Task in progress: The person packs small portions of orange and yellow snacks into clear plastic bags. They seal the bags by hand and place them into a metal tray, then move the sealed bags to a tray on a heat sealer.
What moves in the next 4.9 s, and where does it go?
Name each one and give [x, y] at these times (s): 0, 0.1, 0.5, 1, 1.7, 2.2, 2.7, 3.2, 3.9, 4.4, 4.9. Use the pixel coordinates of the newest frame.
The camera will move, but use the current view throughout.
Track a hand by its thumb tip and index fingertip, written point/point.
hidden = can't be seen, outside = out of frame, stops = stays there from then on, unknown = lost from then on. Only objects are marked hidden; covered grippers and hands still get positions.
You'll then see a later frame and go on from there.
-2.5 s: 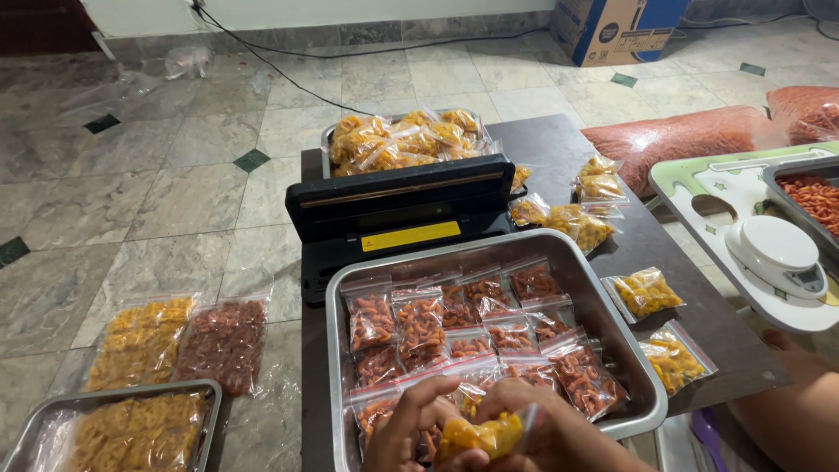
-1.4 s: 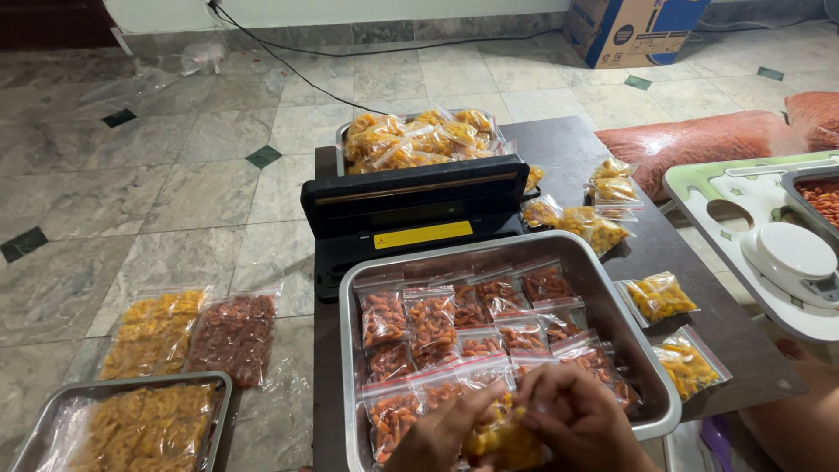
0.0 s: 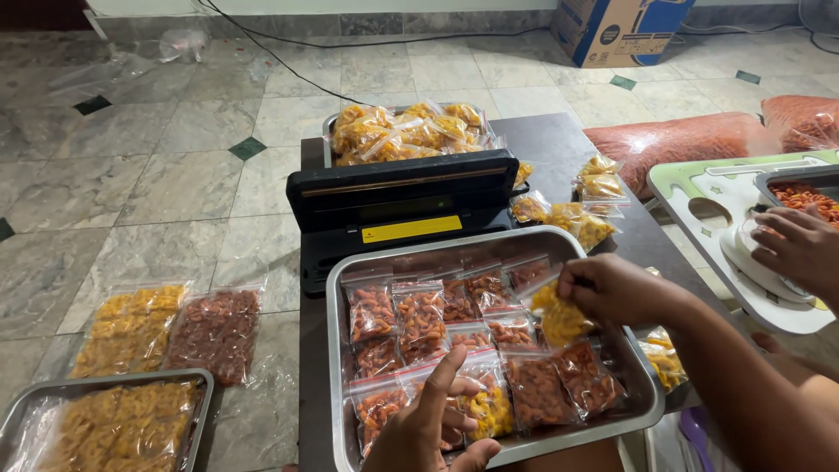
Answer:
small zip bag of yellow snacks: [646, 291] [646, 291] [646, 291] [646, 291] [666, 275] [500, 413] [499, 406] [506, 418] [491, 432] [502, 427] [488, 424]
left hand: [495, 443]/[459, 345] [494, 443]/[458, 344] [497, 455]/[465, 348] [503, 449]/[470, 355] [507, 454]/[483, 376] [506, 449]/[477, 388] [505, 427]/[475, 370] [522, 439]/[489, 421] [501, 418]/[492, 420] [493, 415]/[486, 425] [469, 401]/[465, 411]
right hand: [573, 293]/[568, 304] [579, 298]/[571, 311] [576, 301]/[569, 294] [662, 281]/[664, 256] [650, 291]/[660, 301] [505, 436]/[500, 394] [530, 393]/[520, 387] [536, 387]/[530, 392] [518, 412]/[519, 412] [523, 409]/[520, 409] [496, 444]/[483, 414]

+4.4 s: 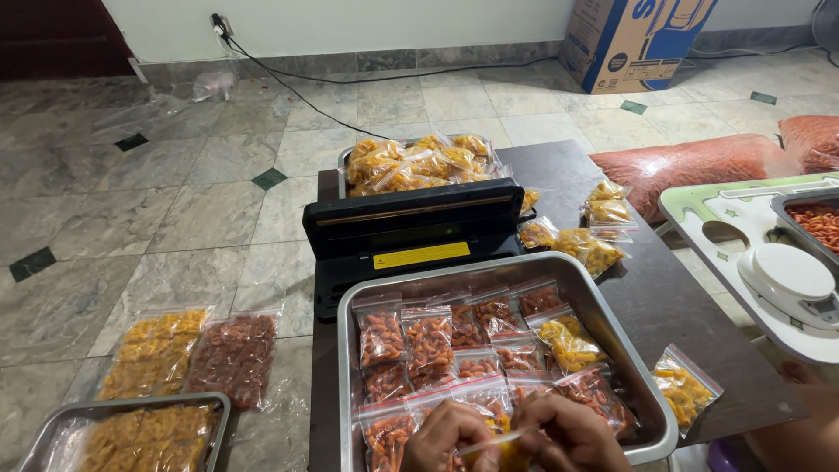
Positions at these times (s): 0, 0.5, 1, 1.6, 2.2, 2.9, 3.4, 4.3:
small zip bag of yellow snacks: [503, 452] [488, 451] [488, 435] [468, 413] [535, 351] [554, 416] [552, 409] [552, 409]
small zip bag of yellow snacks: [683, 389] [683, 389] [683, 389] [683, 389] [683, 389] [683, 389] [684, 380] [685, 367]
left hand: [497, 441]/[489, 451] [472, 426]/[469, 436] [472, 430]/[468, 436] [484, 447]/[442, 363] [473, 426]/[410, 353] [479, 430]/[416, 352] [484, 433]/[422, 355] [491, 436]/[429, 356]
right hand: [527, 435]/[525, 436] [500, 471]/[488, 441] [509, 452]/[508, 405] [497, 471]/[490, 444] [559, 388]/[557, 376] [567, 439]/[559, 428] [615, 401]/[602, 357] [699, 345]/[730, 327]

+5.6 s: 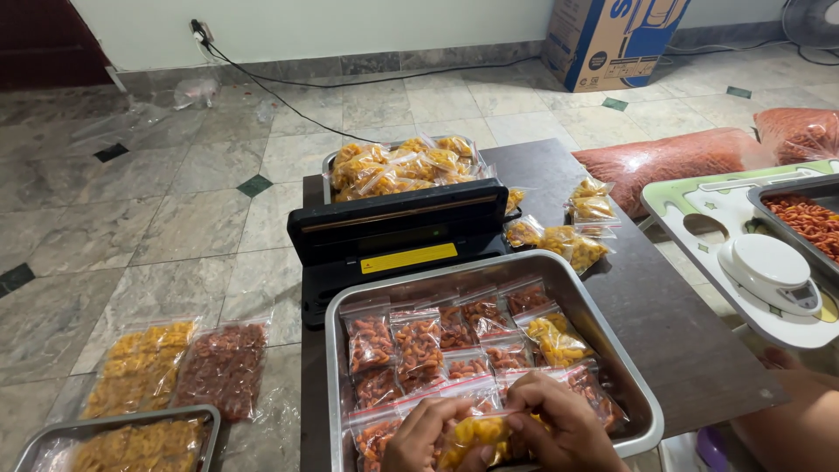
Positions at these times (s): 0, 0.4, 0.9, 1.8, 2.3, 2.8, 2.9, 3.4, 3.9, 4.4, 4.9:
small zip bag of yellow snacks: [478, 439] [479, 454] [484, 445] [374, 441] [385, 453] [366, 443] stops
small zip bag of yellow snacks: [561, 241] [561, 241] [561, 241] [561, 241] [561, 241] [561, 241] [561, 241] [567, 241] [563, 351] [480, 435] [501, 448]
left hand: [492, 444]/[475, 411] [493, 445]/[492, 437] [459, 430]/[480, 423] [357, 427]/[361, 422] [403, 450]/[390, 432] [489, 463]/[463, 446] [485, 445]/[472, 439] [483, 445]/[486, 410] [506, 459]/[469, 379] [483, 452]/[474, 434] [480, 430]/[472, 451]
right hand: [510, 416]/[514, 416] [498, 434]/[501, 429] [508, 429]/[508, 424] [516, 421]/[516, 413] [511, 425]/[512, 421] [634, 256]/[631, 250] [610, 252]/[610, 232] [576, 244]/[566, 236] [585, 332]/[587, 327] [518, 414]/[521, 415] [502, 435]/[505, 438]

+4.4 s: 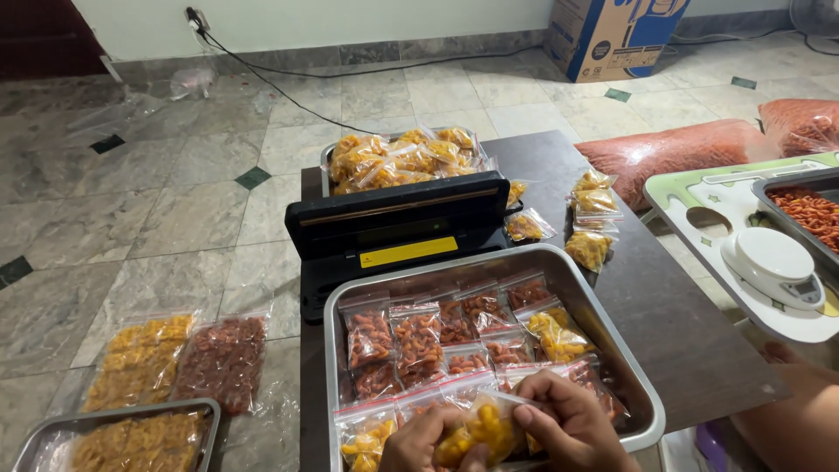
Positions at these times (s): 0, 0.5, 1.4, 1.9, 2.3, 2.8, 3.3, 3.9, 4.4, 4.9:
small zip bag of yellow snacks: [482, 431] [503, 445] [488, 440] [490, 417] [487, 429] [469, 414] [472, 434] [476, 441] [491, 429] [498, 449]
left hand: [485, 447]/[476, 430] [482, 427]/[474, 447] [479, 437]/[469, 412] [482, 430]/[470, 420] [462, 435]/[444, 386] [461, 438]/[446, 397] [459, 426]/[449, 388] [467, 425]/[453, 386] [489, 453]/[473, 440] [485, 455]/[484, 443]
right hand: [521, 409]/[523, 411] [505, 432]/[507, 434] [482, 467]/[479, 427] [494, 459]/[489, 392] [489, 460]/[490, 389] [500, 444]/[498, 361] [488, 458]/[483, 384] outside/[488, 389] [510, 457]/[499, 388] [494, 457]/[515, 443]

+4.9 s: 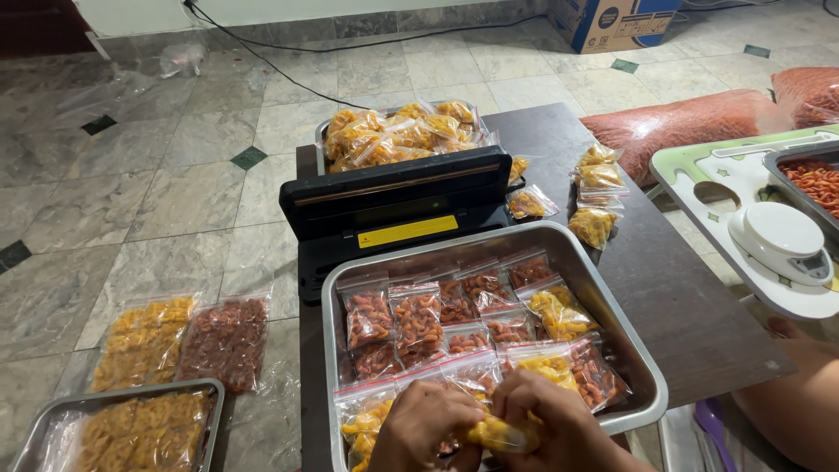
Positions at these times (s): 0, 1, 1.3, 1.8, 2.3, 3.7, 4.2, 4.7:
small zip bag of yellow snacks: [497, 430] [530, 268] stops
small zip bag of yellow snacks: [593, 227] [593, 227] [593, 227] [591, 226] [615, 238] [490, 428] [497, 430] [505, 409]
left hand: [484, 434]/[483, 423] [508, 451]/[483, 375] [508, 451]/[485, 376] [513, 453]/[487, 372] [517, 460]/[495, 382] [493, 421]/[482, 413] [477, 425]/[473, 425] [473, 409]/[457, 426]
right hand: [493, 438]/[514, 424] [557, 296]/[534, 283] [546, 302]/[525, 289] [583, 245]/[584, 208] [616, 250]/[613, 224] [500, 415]/[502, 414] [516, 411]/[512, 414] [536, 372]/[531, 370]

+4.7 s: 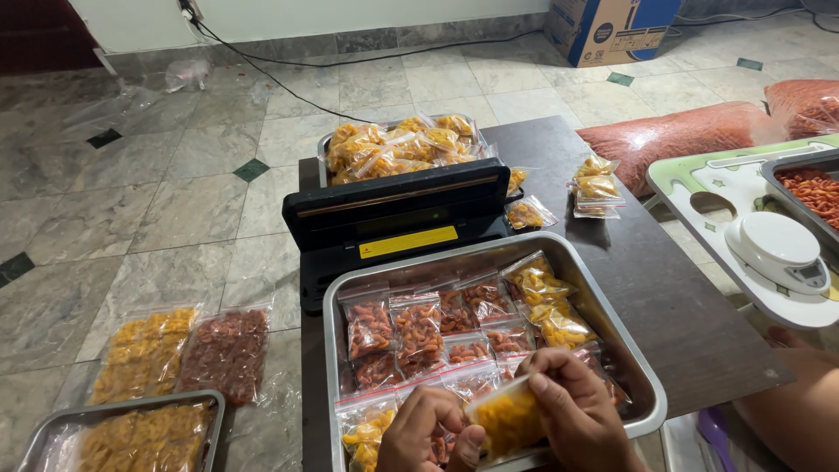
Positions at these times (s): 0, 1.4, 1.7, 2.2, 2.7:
small zip bag of yellow snacks: [507, 418] [492, 419] [490, 428] [469, 414] [483, 421]
left hand: [476, 419]/[460, 436] [503, 447]/[476, 408] [496, 454]/[478, 409] [495, 441]/[457, 370] [498, 454]/[459, 371]
right hand: [538, 382]/[533, 380] [490, 453]/[483, 409] [491, 461]/[492, 431] [503, 452]/[488, 377] [517, 429]/[531, 401]

